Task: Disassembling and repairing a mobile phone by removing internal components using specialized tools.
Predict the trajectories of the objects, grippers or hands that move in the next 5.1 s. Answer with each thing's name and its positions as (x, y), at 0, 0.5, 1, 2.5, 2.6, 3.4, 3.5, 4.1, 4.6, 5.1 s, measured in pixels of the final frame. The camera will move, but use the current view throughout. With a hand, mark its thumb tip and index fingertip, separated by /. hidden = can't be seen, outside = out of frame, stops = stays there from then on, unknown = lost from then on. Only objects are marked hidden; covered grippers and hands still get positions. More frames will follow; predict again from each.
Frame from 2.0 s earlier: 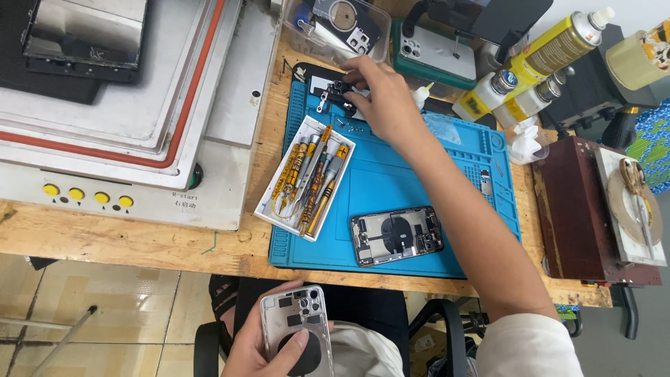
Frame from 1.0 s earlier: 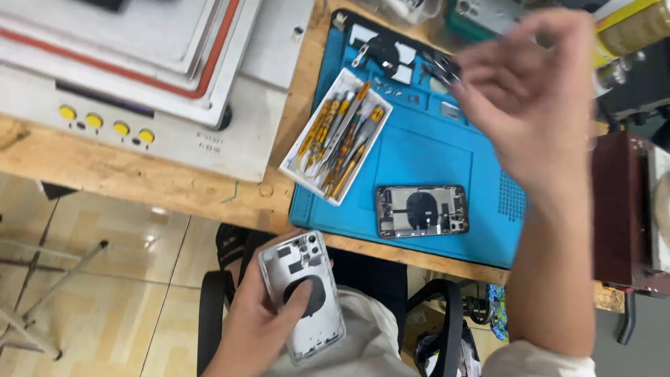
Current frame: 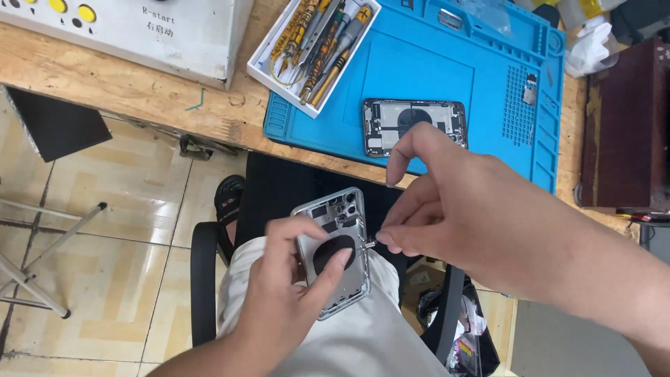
silver phone back housing: (332, 252) (337, 249) (325, 238) (341, 225) (339, 226) (347, 230) (348, 237) (354, 246) (346, 250) (350, 246)
black camera module: (371, 243) (367, 251) (349, 226) (364, 201) (359, 202) (365, 224) (369, 228) (376, 239) (363, 221) (365, 221)
left hand: (343, 260)/(320, 237) (358, 266)/(356, 253) (336, 240)/(334, 236) (358, 216)/(358, 219) (352, 217)/(354, 221) (366, 236)/(358, 233) (366, 240)/(359, 231) (368, 237)/(362, 212) (352, 219)/(351, 200) (360, 221)/(359, 197)
right hand: (387, 237)/(391, 193) (379, 243)/(382, 206) (387, 229)/(373, 172) (358, 244)/(372, 183) (356, 242)/(368, 186) (377, 229)/(387, 208) (383, 232)/(396, 211) (389, 243)/(399, 225) (381, 227)/(383, 205) (377, 230)/(383, 205)

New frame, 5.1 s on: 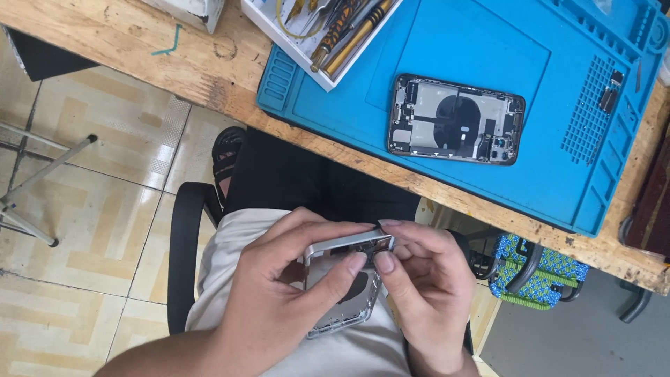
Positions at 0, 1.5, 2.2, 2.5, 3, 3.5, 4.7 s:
silver phone back housing: (345, 283) (342, 277) (377, 292) (381, 295) (375, 289) (372, 279) (286, 269)
black camera module: (371, 252) (369, 251) (394, 247) (399, 251) (399, 241) (391, 236) hidden
left hand: (363, 260)/(368, 225) (369, 264)/(366, 230) (383, 317)/(378, 226) (394, 325)/(381, 240) (362, 282)/(371, 219) (368, 280)/(371, 213) (268, 272)/(282, 205)
right hand: (382, 260)/(396, 229) (376, 255)/(380, 224) (405, 244)/(398, 212) (409, 243)/(394, 212) (421, 254)/(448, 203) (388, 249)/(401, 237) unknown

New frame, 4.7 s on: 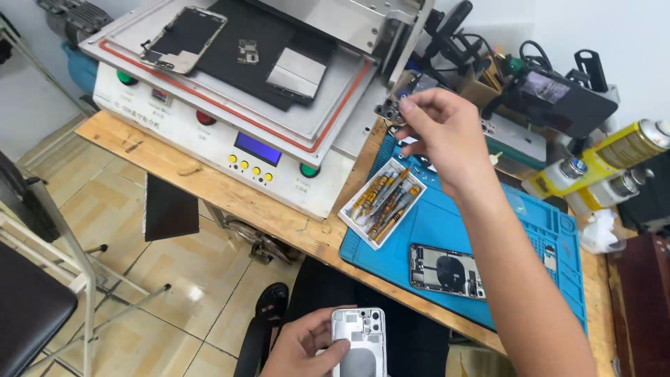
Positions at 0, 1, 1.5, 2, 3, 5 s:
silver phone back housing: (358, 348) (303, 329) (327, 328) (409, 289) (346, 114) hidden
black camera module: (390, 111) (207, 50) (226, 57) (252, 68) hidden hidden
glossy black phone screen: (296, 74) (296, 74) (296, 74) (296, 74) (240, 71) hidden
left hand: (350, 344)/(354, 308) (293, 329)/(298, 295) (320, 304)/(321, 263) (399, 257)/(380, 193) (254, 103)/(164, 76) (453, 288)/(469, 238)
right hand: (404, 104)/(399, 108) (207, 32)/(216, 39) (393, 82)/(387, 100) (438, 292)/(424, 264) (370, 116)/(364, 112) unknown

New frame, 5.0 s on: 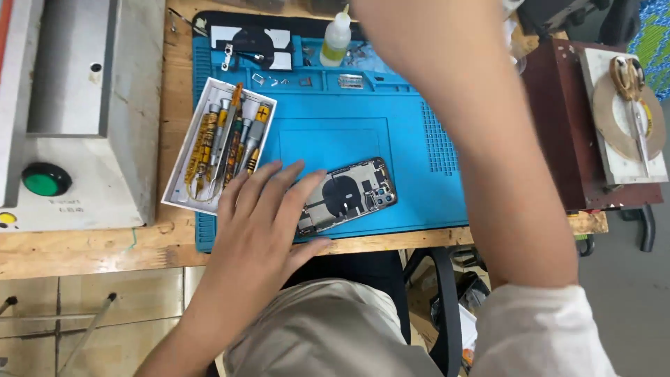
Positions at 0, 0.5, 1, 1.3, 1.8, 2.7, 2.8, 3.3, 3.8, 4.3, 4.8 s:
dark-framed phone chassis with components: (343, 196) (342, 197) (347, 192) (347, 192) (347, 192) (357, 195) (357, 194) (351, 199) stops
orange and black screwdriver with green top: (232, 150) (232, 150) (232, 150) (232, 150) (232, 150) (232, 150) (232, 150) (232, 150) (221, 165) (231, 157) (233, 161)
left hand: (329, 243)/(319, 179) (357, 218)/(335, 175) (494, 307)/(488, 318) (425, 307)/(426, 312) (416, 311)/(409, 303) (370, 235)/(370, 216) (368, 232)/(370, 218) (253, 192)/(230, 176) (219, 173)/(204, 158) (239, 179)/(219, 160) (237, 177)/(216, 157)

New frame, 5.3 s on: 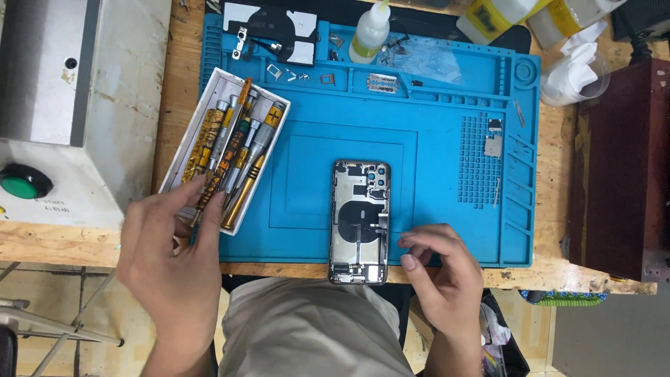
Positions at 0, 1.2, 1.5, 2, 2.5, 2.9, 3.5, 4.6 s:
orange and black screwdriver with green top: (220, 173) (206, 177) (232, 163) (237, 161) stops
yellow-taped screwdriver with silver cap: (207, 138) (207, 138) (207, 138) (207, 138) (208, 129) (206, 146) (193, 143) (308, 208)
left hand: (216, 190)/(201, 178) (197, 203)/(167, 194) (217, 191)/(194, 183) (224, 204)/(212, 186) (184, 191)/(184, 158) (186, 200)/(167, 154) (186, 189)/(166, 159) (369, 286)/(348, 244)
right hand: (406, 255)/(407, 240) outside/(389, 376) (418, 274)/(413, 262) (402, 267)/(395, 256) (404, 263)/(396, 250) (401, 262)/(392, 249) (419, 260)/(408, 251) (398, 241)/(388, 226)

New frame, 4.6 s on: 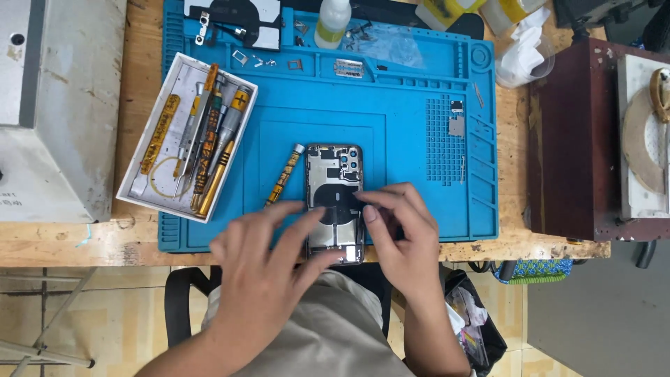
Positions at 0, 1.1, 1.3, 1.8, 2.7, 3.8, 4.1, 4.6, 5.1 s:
dark-framed phone chassis with components: (335, 203) (334, 198) (334, 198) (342, 198) (350, 205) (343, 235) (352, 223) (344, 200) (343, 202)
metal tweezers with orange-taped end: (198, 120) (198, 120) (198, 120) (198, 120) (198, 120) (204, 80) (50, 88) (367, 367) (529, 266)
left hand: (343, 253)/(320, 213) (354, 256)/(339, 226) (354, 254)/(340, 225) (347, 247)/(352, 230) (366, 271)/(372, 244) (345, 276)/(336, 258) (360, 273)/(353, 251) (359, 276)/(351, 247) (356, 269)/(351, 241)
right hand: (369, 208)/(359, 196) (396, 239)/(380, 245) (396, 236)/(381, 243) (413, 226)/(400, 232) (404, 226)/(385, 226) (165, 155)/(133, 168) (136, 122)/(124, 135) (375, 350)/(352, 346) (464, 249)/(455, 239)

